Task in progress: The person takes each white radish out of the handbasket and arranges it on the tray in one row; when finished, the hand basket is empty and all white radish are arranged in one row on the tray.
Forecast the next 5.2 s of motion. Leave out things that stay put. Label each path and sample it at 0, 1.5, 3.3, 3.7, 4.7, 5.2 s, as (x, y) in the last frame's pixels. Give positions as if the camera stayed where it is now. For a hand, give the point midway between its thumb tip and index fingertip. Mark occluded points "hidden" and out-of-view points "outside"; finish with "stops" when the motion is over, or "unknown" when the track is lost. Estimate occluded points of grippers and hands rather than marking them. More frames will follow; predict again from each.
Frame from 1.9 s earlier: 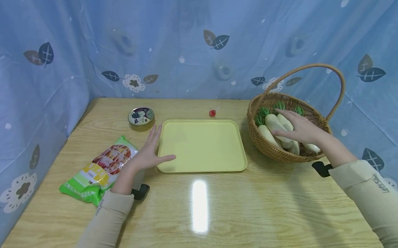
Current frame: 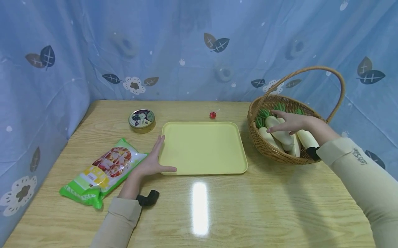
white radish with green top: (279, 130) (277, 130) (286, 127) (283, 133) (266, 145) (247, 146)
right hand: (271, 120) (272, 124) (286, 115) (284, 122) (265, 135) (245, 136)

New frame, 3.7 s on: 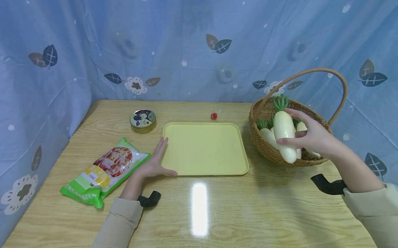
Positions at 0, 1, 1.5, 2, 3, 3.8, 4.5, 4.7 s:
white radish with green top: (285, 135) (268, 146) (249, 147) (235, 146) (210, 147) (196, 150) (188, 151) (186, 151)
right hand: (285, 123) (267, 136) (247, 137) (232, 138) (208, 139) (193, 145) (185, 145) (183, 145)

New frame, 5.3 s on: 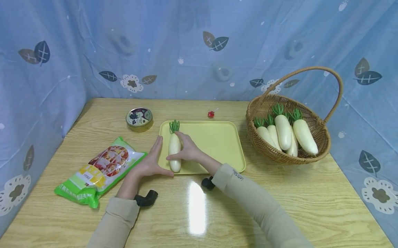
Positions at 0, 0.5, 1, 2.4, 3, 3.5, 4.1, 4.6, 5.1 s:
white radish with green top: (175, 150) (171, 150) stops
right hand: (172, 144) (168, 144) (163, 143) (172, 142) (181, 141) (191, 141) (203, 141) (214, 140) (228, 134)

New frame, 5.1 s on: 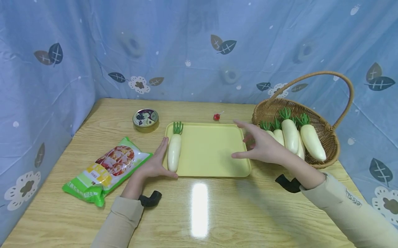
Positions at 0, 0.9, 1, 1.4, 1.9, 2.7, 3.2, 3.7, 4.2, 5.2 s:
right hand: (234, 138) (264, 132) (267, 132) (287, 129) (303, 128) (313, 130) (311, 131) (309, 132) (309, 134) (314, 128)

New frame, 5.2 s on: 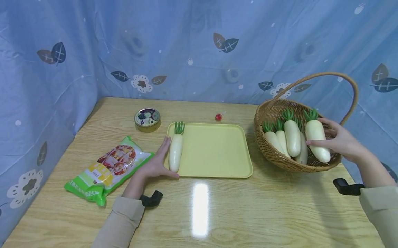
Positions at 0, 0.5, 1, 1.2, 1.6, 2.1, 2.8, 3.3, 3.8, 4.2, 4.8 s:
white radish with green top: (317, 139) (315, 140) (307, 144) (302, 147) (295, 152) (285, 157) (260, 160) (250, 158) (240, 153) (230, 153) (216, 151)
right hand: (317, 129) (315, 128) (308, 132) (302, 136) (292, 140) (281, 147) (256, 151) (247, 149) (237, 146) (226, 146) (212, 144)

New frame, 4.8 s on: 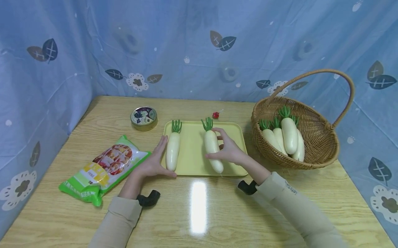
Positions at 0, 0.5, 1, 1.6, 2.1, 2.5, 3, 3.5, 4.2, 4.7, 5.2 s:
white radish with green top: (213, 149) (204, 149) (195, 150) (188, 150) (184, 149) (181, 151) stops
right hand: (209, 143) (200, 143) (191, 144) (185, 143) (179, 142) (175, 144) (174, 145) (174, 146) (177, 144) (180, 143) (187, 143)

